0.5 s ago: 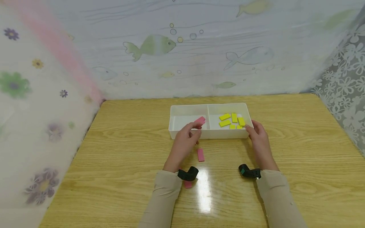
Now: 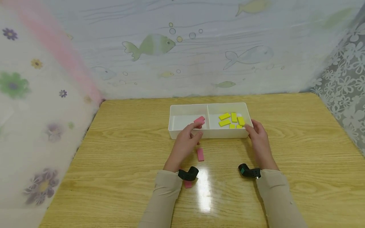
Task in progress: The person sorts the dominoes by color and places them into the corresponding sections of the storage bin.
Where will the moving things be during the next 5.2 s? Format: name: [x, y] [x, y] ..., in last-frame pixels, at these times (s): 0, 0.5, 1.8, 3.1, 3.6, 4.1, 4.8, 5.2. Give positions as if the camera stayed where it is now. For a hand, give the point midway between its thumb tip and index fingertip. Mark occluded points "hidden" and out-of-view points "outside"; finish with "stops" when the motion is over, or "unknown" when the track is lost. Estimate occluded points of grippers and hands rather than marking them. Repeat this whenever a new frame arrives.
left hand: [201, 129] [201, 129] [201, 130] [202, 147] [200, 153] [199, 155] [202, 153] [200, 149]

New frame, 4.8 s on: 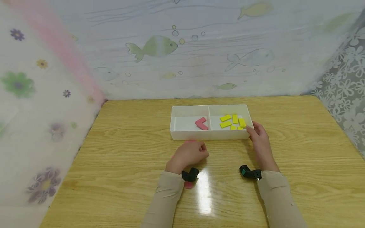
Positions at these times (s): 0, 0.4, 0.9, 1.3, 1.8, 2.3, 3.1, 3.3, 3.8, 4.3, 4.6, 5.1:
pink domino: [202, 155] [202, 156] [205, 149] [203, 143] [203, 136] [195, 128] [194, 128] stops
left hand: [203, 154] [202, 150] [203, 144] [200, 138] [199, 135] [198, 129] [195, 127] [195, 127] [193, 128] [194, 137] [194, 141] [195, 146]

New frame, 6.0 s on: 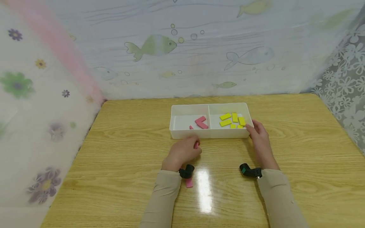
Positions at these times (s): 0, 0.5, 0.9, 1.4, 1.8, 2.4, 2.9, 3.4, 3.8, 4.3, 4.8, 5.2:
pink domino: [197, 145] [195, 144] [195, 143] [193, 134] [187, 126] [183, 121] [191, 119] stops
left hand: [195, 148] [195, 148] [196, 147] [191, 136] [187, 127] [184, 123] [183, 122] [184, 124] [184, 128] [184, 137] [177, 149] [186, 154]

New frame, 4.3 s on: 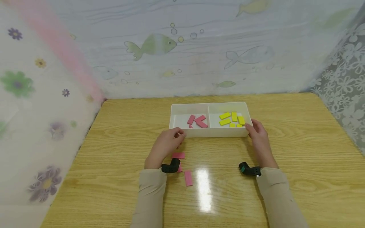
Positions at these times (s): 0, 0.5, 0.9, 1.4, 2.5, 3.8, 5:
pink domino: [179, 155] [179, 155] [183, 154] [188, 154] [187, 146] [180, 127] [180, 125]
left hand: [183, 136] [177, 148] [186, 153] [187, 154] [188, 147] [181, 129] [181, 125]

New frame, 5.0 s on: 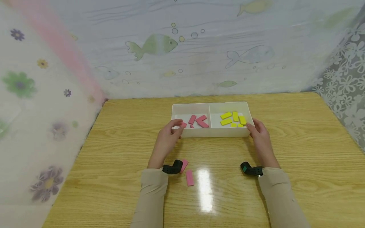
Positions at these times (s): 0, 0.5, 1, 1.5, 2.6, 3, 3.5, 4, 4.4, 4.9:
pink domino: [190, 178] [190, 178] [190, 178] [190, 178] [193, 175] [194, 171] [194, 163] [190, 148] [192, 142] [191, 131]
left hand: [182, 125] [182, 126] [182, 127] [198, 145] [192, 176] [192, 173] [193, 166] [192, 149] [192, 139] [185, 129]

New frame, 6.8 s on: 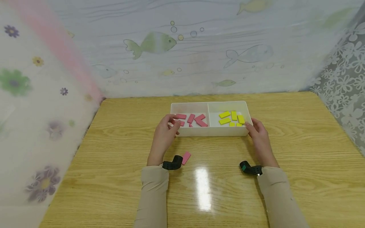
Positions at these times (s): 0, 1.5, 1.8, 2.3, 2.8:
left hand: [179, 120] [187, 146] [188, 149] stops

